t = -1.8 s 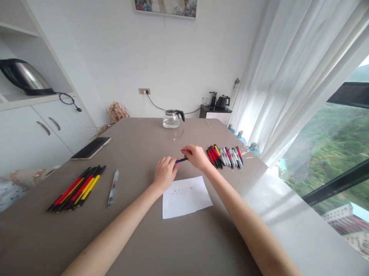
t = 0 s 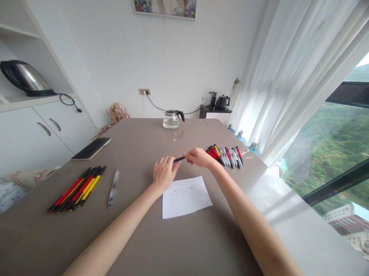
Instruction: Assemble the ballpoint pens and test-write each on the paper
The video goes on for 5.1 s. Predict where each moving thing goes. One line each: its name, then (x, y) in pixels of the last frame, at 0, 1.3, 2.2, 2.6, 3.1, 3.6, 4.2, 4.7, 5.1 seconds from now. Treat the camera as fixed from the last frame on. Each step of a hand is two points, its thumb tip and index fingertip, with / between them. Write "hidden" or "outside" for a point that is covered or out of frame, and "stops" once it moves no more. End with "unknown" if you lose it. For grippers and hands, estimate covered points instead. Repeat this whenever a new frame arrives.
blue ballpoint pen: (178, 159) (179, 159) (162, 148) (161, 152) (159, 152) (161, 151) stops
black pen clicker cap with clip: (178, 162) (178, 162) (178, 162) (177, 159) (176, 155) (177, 152) (176, 152) stops
left hand: (179, 163)/(176, 163) (177, 164)/(177, 161) (164, 153)/(164, 151) (162, 149)/(161, 148) (157, 151)/(153, 150) (159, 152)/(156, 151) stops
right hand: (186, 154)/(189, 164) (186, 158)/(185, 159) (186, 152)/(185, 154) (175, 167)/(173, 166) (179, 155)/(179, 151) (181, 152)/(181, 152) (181, 152)/(178, 151) (178, 153)/(177, 152) (178, 154)/(176, 153)

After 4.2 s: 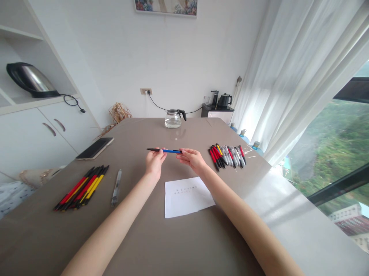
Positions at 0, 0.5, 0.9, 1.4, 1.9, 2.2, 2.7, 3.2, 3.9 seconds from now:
blue ballpoint pen: (164, 150) (164, 152) (164, 153) (165, 151) (181, 153) (192, 147) (216, 161) (211, 175) (209, 175)
left hand: (163, 151)/(159, 150) (163, 150)/(161, 152) (163, 150)/(160, 152) (163, 150)/(161, 152) (176, 151)/(177, 153) (195, 164)/(193, 166) (222, 242)/(204, 201) (200, 216)/(205, 202) (214, 239)/(206, 203)
right hand: (183, 152)/(181, 150) (181, 153)/(179, 151) (180, 154)/(178, 152) (180, 152)/(178, 150) (181, 150)/(177, 150) (191, 141)/(184, 143) (191, 164)/(196, 165) (192, 180)/(197, 184) (194, 181)/(198, 185)

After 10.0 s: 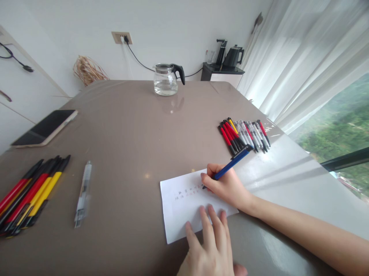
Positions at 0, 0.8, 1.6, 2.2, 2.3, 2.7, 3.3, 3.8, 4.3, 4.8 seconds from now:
left hand: (241, 260)/(224, 214) (240, 260)/(224, 215) (235, 253)/(223, 214) (237, 257)/(223, 215) stops

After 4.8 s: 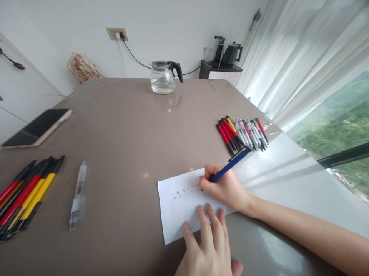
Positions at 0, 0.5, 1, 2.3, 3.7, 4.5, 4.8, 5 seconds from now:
blue ballpoint pen: (227, 167) (243, 200) (227, 184) (225, 137) stops
yellow ballpoint pen: hidden hidden hidden hidden hidden (209, 161) (171, 192) (196, 175)
black pen grip section: hidden hidden hidden hidden hidden (227, 151) (229, 179) (213, 173)
left hand: (236, 255)/(221, 214) (241, 259)/(220, 221) (240, 261)/(221, 223) outside/(233, 229) unknown
right hand: (204, 180)/(212, 185) (205, 173)/(204, 177) (225, 168)/(214, 164) (229, 149)/(232, 156) (231, 147)/(234, 153) (256, 154)/(235, 196) (240, 167)/(253, 207) (231, 160)/(241, 190)

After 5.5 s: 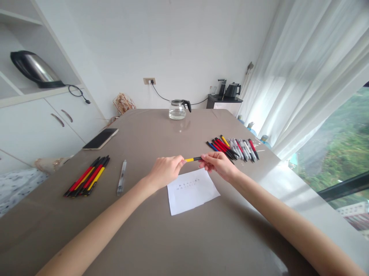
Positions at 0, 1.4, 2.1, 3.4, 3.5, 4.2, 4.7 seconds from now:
yellow ballpoint pen: (187, 160) (185, 161) (183, 162) (170, 166) (170, 166) (167, 165) (168, 163)
right hand: (203, 157)/(201, 161) (202, 156)/(199, 163) (201, 159)/(200, 158) (203, 156)/(200, 155) (204, 156)/(202, 153) (201, 152)/(198, 155) (196, 153)/(195, 151)

